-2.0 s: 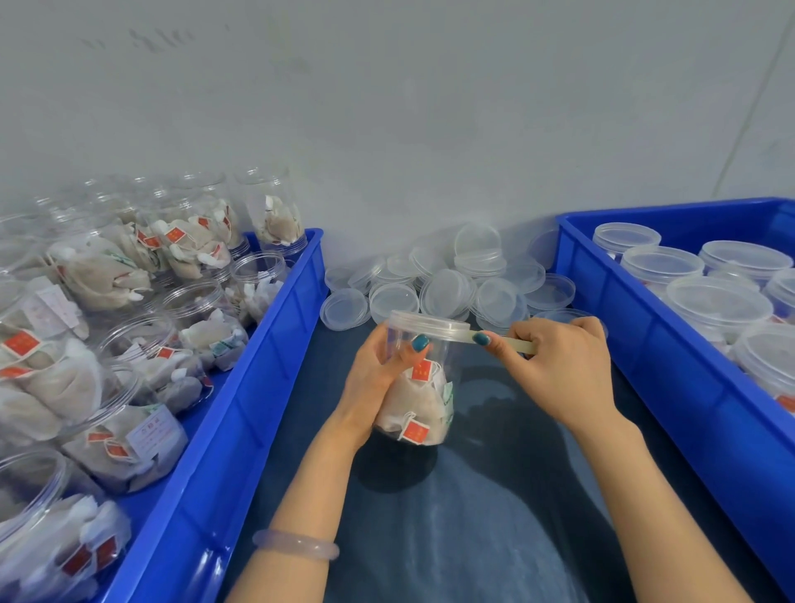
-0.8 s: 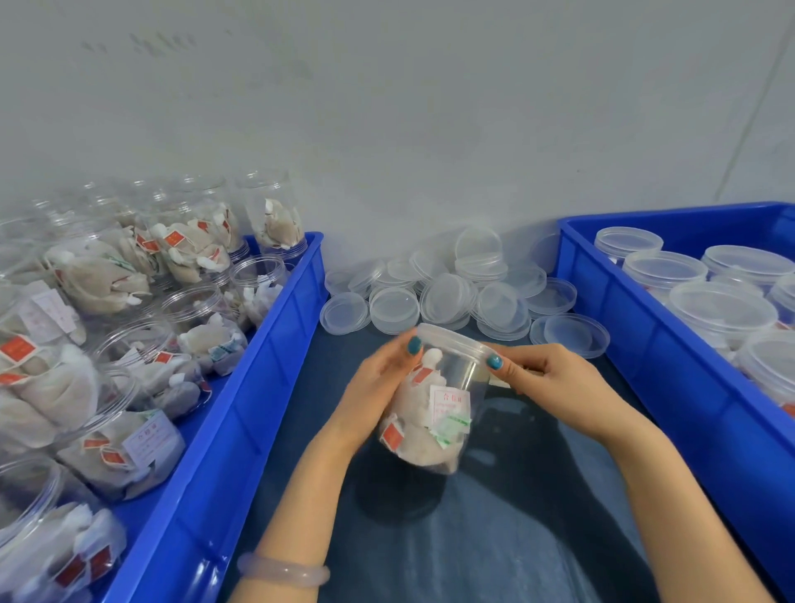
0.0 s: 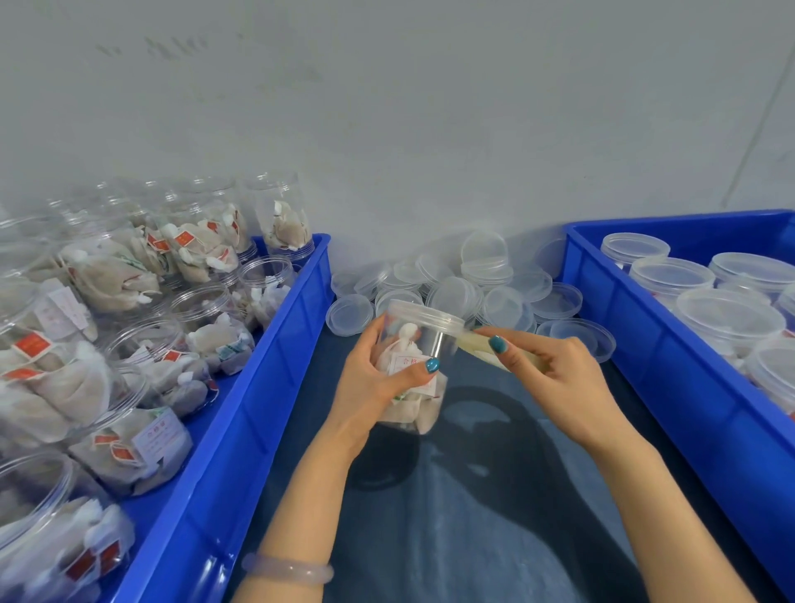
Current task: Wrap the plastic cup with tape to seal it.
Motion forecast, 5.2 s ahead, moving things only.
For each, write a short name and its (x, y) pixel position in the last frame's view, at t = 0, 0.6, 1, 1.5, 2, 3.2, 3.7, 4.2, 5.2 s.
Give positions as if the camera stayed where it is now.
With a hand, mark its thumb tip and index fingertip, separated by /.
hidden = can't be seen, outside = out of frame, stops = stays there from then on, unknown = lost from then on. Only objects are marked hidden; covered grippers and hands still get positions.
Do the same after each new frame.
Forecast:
clear plastic cup of tea bags: (414, 368) (445, 389) (464, 374) (416, 374) (436, 399) (442, 397) (448, 390) (442, 383) (435, 395)
roll of clear tape: (499, 351) (533, 358) (542, 350) (496, 366) (525, 357) (507, 344) (526, 327) (518, 328) (495, 375)
left hand: (439, 373)/(401, 314) (454, 381)/(456, 333) (468, 369)/(432, 304) (461, 365)/(401, 309) (463, 379)/(440, 333) (488, 368)/(458, 329) (487, 357)/(452, 320) (481, 352)/(449, 318) (471, 350)/(444, 335)
right hand: (497, 337)/(478, 331) (507, 348)/(489, 326) (513, 344)/(502, 315) (488, 349)/(467, 330) (503, 351)/(483, 324) (504, 361)/(455, 339) (495, 348)/(474, 322) (491, 338)/(474, 314) (464, 433)/(448, 384)

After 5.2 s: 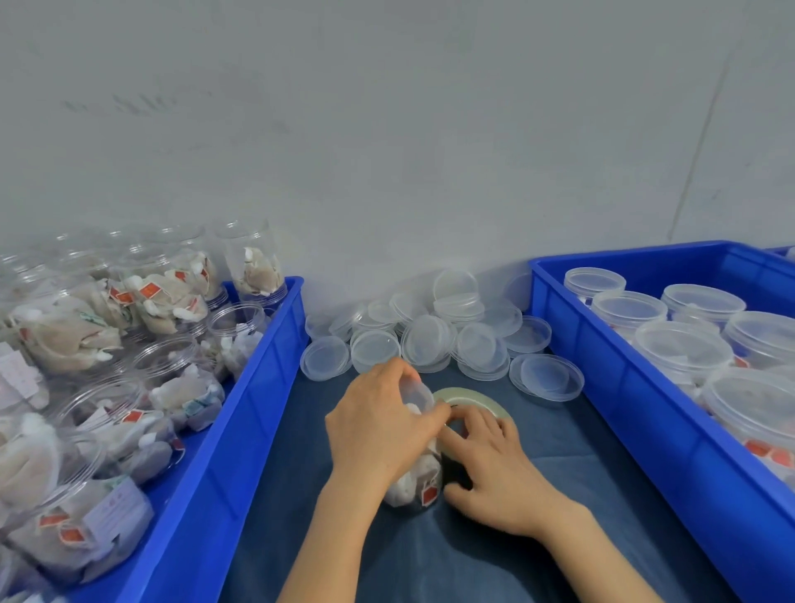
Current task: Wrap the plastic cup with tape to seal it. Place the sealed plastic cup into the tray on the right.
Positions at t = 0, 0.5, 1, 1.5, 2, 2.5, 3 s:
clear plastic cup of tea bags: (411, 445) (404, 438) (659, 306) (747, 343) (765, 343) (752, 411) (717, 421)
roll of clear tape: (472, 416) (483, 442) stops
left hand: (445, 396)/(418, 381) (399, 402)/(386, 375) (405, 411)/(437, 413) (417, 424)/(444, 429) (390, 443)/(408, 433) (394, 446)/(409, 437) (402, 453)/(416, 445)
right hand: (444, 481)/(425, 429) (383, 462)/(410, 382) (693, 284)/(687, 267) (723, 301)/outside (721, 327)/outside (698, 403)/(787, 383) (649, 400)/(712, 366)

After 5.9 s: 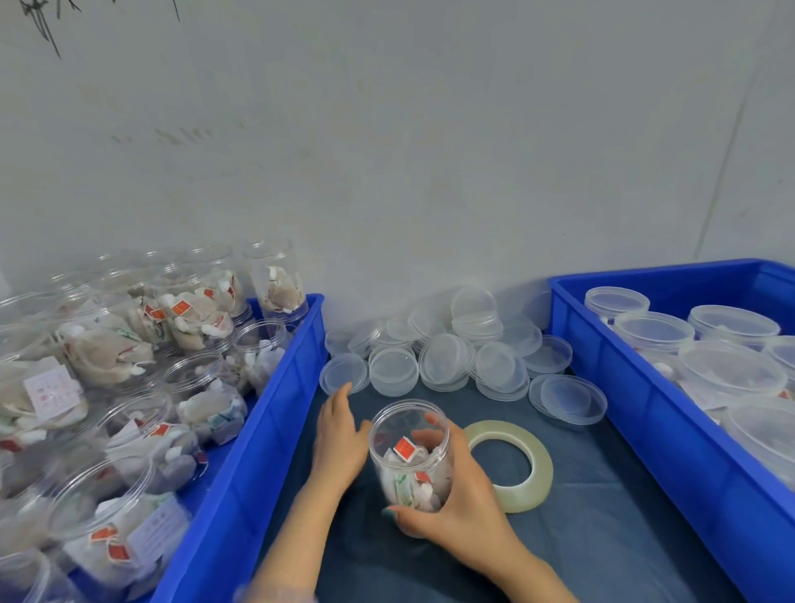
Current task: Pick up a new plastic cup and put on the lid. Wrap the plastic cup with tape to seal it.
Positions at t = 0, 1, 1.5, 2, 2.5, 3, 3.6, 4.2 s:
roll of clear tape: (503, 465) (503, 465) (503, 465) (503, 465) (503, 465) (503, 465) (503, 431) (498, 402)
clear plastic cup of tea bags: (412, 466) (419, 472) (420, 467) (423, 473) (416, 474) (423, 469) (417, 441) (421, 436)
round translucent plastic lid: (394, 369) (419, 424) (416, 426) (420, 433) (413, 418) (423, 424) (416, 403) (420, 398)
left hand: (367, 402)/(350, 360) (436, 467)/(434, 390) (470, 439)/(397, 387) (437, 478)/(446, 391) (462, 432)/(458, 413) (462, 436)/(475, 407) (459, 428)/(448, 389) (489, 417)/(478, 414)
right hand: (384, 520)/(420, 412) (389, 510)/(421, 425) (397, 505)/(406, 450) (411, 509)/(418, 420) (391, 501)/(413, 448) (408, 518)/(417, 440) (499, 439)/(515, 451) (509, 451)/(485, 412)

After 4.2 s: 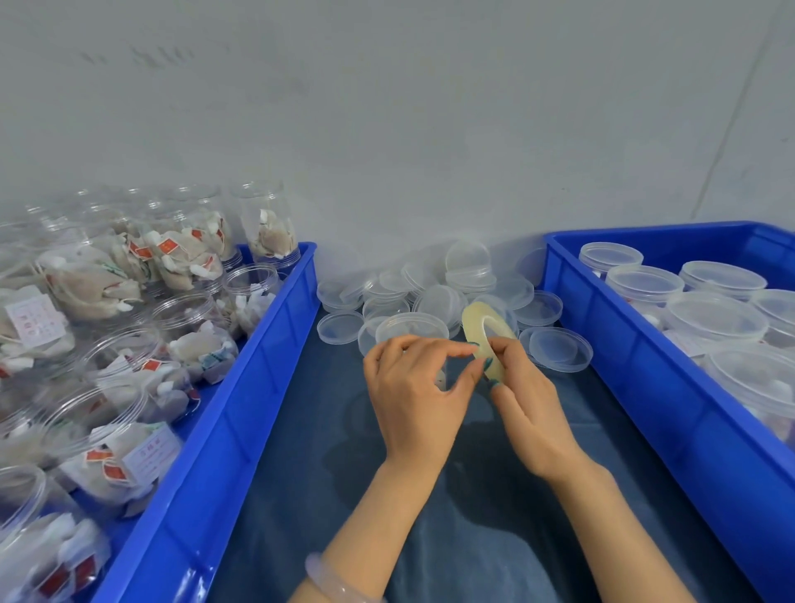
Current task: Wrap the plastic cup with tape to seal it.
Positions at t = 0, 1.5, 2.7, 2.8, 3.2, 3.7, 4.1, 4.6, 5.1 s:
roll of clear tape: (489, 339) (496, 299) (481, 324) (477, 326) (482, 332) (489, 365) (491, 382) (457, 373) (473, 355)
clear plastic cup of tea bags: (414, 364) (414, 364) (416, 364) (413, 363) (408, 382) (419, 395) (411, 394) (388, 386) (399, 391)
round translucent plastic lid: (412, 332) (412, 332) (415, 330) (411, 330) (412, 334) (429, 340) (424, 341) (396, 338) (407, 337)
left hand: (480, 354)/(469, 351) (403, 369)/(385, 381) (417, 361)/(389, 323) (458, 378)/(399, 320) (437, 367)/(401, 330) (432, 362)/(435, 344) (415, 351)/(411, 323) (425, 358)/(384, 320) (419, 352)/(408, 338)
right hand: (498, 387)/(476, 352) (465, 334)/(497, 341) (452, 334)/(458, 322) (452, 338)/(455, 321) (475, 334)/(481, 356) (466, 345)/(465, 333) (457, 352)/(441, 344) (452, 366)/(428, 341) (460, 345)/(441, 327)

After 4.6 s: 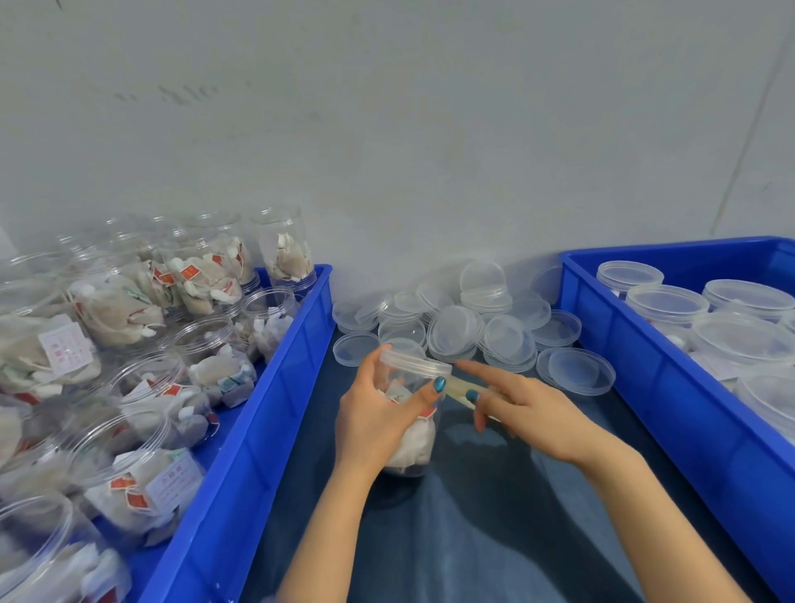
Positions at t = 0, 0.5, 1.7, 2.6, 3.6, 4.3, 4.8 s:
roll of clear tape: (478, 399) (495, 381) (487, 375) hidden (502, 357) (505, 389) (506, 416)
clear plastic cup of tea bags: (409, 413) (421, 419) (419, 414) (424, 419) (434, 420) (456, 448) (433, 444)
round translucent plastic lid: (415, 363) (427, 363) (426, 362) (424, 377) (432, 378) (455, 404) (431, 388)
left hand: (445, 384)/(402, 345) (440, 379)/(427, 362) (457, 395)/(412, 355) (464, 413)/(423, 335) (472, 390)/(443, 341) (486, 427)/(468, 370) (469, 392)/(452, 386)
right hand: (472, 392)/(447, 365) (480, 371)/(459, 351) (470, 377)/(454, 343) (475, 378)/(445, 363) (477, 376)/(467, 357) (479, 298)/(462, 277) (479, 440)/(453, 409)

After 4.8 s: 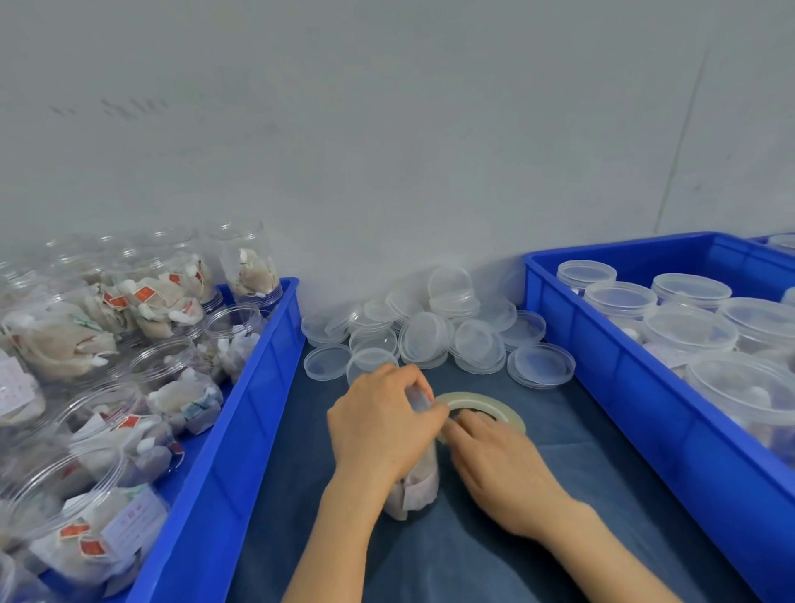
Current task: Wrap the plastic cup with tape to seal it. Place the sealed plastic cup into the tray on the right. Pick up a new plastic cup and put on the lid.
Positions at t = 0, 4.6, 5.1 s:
roll of clear tape: (479, 419) (467, 436) (467, 436)
clear plastic cup of tea bags: (409, 454) (771, 442) (771, 442)
round translucent plastic lid: (404, 398) (777, 416) (777, 416)

